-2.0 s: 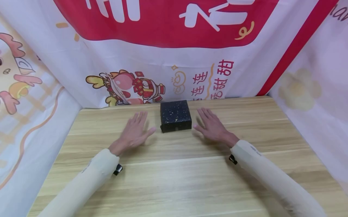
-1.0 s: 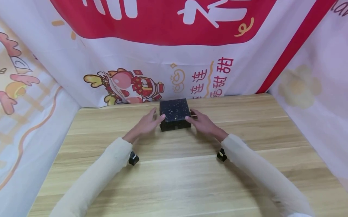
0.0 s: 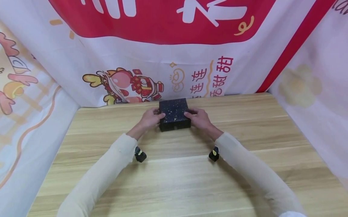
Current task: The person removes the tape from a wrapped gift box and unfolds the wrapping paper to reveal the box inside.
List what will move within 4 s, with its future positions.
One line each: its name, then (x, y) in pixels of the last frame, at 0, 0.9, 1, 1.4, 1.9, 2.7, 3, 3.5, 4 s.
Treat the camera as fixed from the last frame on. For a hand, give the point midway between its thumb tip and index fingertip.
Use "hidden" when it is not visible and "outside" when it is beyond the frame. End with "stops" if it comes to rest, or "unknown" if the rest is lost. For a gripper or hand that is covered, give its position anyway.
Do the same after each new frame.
gift box wrapped in black speckled paper: (175, 114) (173, 110) (173, 111) (173, 114) (172, 116) (174, 119) (174, 121) (175, 122) (175, 124)
left hand: (160, 111) (159, 111) (159, 112) (158, 117) (153, 111) (156, 118) (157, 121) (157, 117) (158, 121)
right hand: (183, 110) (187, 106) (187, 105) (186, 106) (183, 111) (186, 113) (186, 112) (186, 116) (184, 119)

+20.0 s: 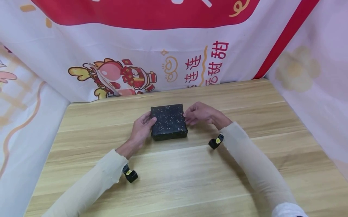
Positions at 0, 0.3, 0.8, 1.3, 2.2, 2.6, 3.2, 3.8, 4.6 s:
left hand: (151, 114) (151, 114) (151, 115) (151, 114) (151, 114) (151, 114) (146, 110) (153, 105) (151, 119)
right hand: (182, 117) (183, 117) (184, 117) (187, 117) (187, 109) (181, 106) (179, 108) (179, 116) (179, 111)

